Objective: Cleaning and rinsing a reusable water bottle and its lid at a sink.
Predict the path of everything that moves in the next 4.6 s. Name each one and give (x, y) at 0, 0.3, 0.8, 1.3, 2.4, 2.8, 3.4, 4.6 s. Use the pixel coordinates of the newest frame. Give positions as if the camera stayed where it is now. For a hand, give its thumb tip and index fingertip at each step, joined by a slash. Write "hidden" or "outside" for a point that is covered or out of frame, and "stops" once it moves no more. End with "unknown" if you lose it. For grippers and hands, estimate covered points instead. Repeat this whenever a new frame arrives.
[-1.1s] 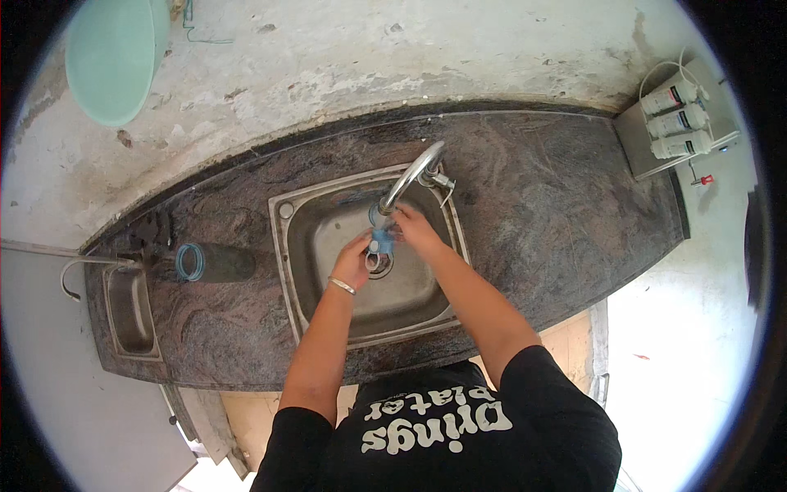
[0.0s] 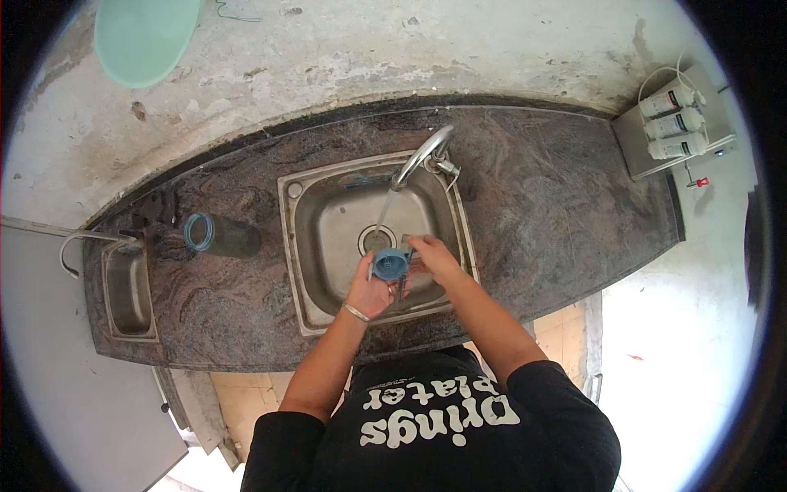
blue flip-top bottle lid: (390, 264) (397, 265) (406, 265) (403, 276) (425, 275) (436, 253) (437, 234) (444, 233)
translucent gray water bottle with blue rim: (223, 236) (223, 236) (223, 236) (223, 236) (223, 236) (223, 236) (211, 239) (378, 243)
left hand: (373, 255)/(402, 262) (403, 278)/(397, 264) (422, 281)/(402, 255) (394, 262)/(410, 257) (408, 267)/(412, 250) (393, 270)/(376, 258) (238, 233)/(198, 236) (384, 264)/(377, 222)
right hand: (408, 239)/(410, 243) (423, 239)/(410, 226) (425, 269)/(411, 247) (399, 291)/(393, 252) (427, 278)/(414, 250) (437, 271)/(433, 241) (433, 244)/(442, 230) (464, 229)/(438, 226)

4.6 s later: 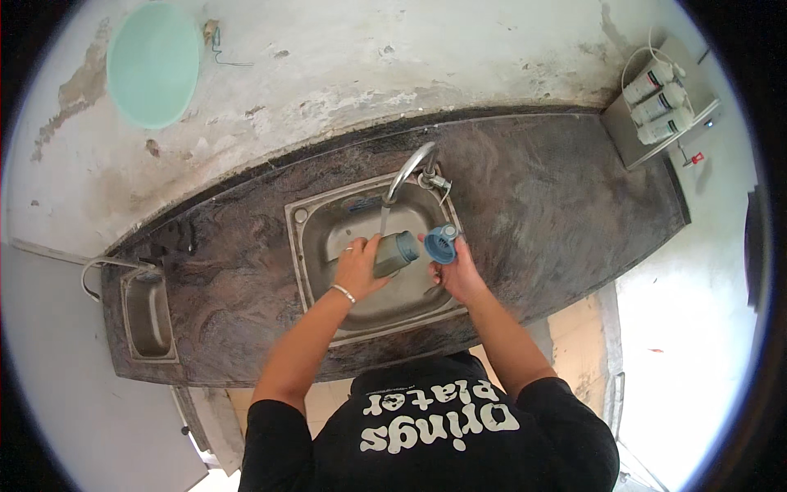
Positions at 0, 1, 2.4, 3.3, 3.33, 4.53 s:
blue flip-top bottle lid: (440, 244) (406, 237) (450, 228) (464, 199) (464, 204) (584, 288)
translucent gray water bottle with blue rim: (379, 257) (359, 246) (383, 238) (390, 287) (391, 288) (326, 273)
left hand: (387, 278)/(378, 239) (400, 255)/(393, 218) (396, 237)/(375, 218) (370, 255)/(390, 262) (370, 256)/(391, 263) (286, 244)/(315, 237)
right hand: (457, 238)/(434, 237) (411, 237)/(407, 241) (461, 217)/(448, 222) (480, 188)/(460, 196) (479, 193)/(459, 202) (592, 296)/(571, 285)

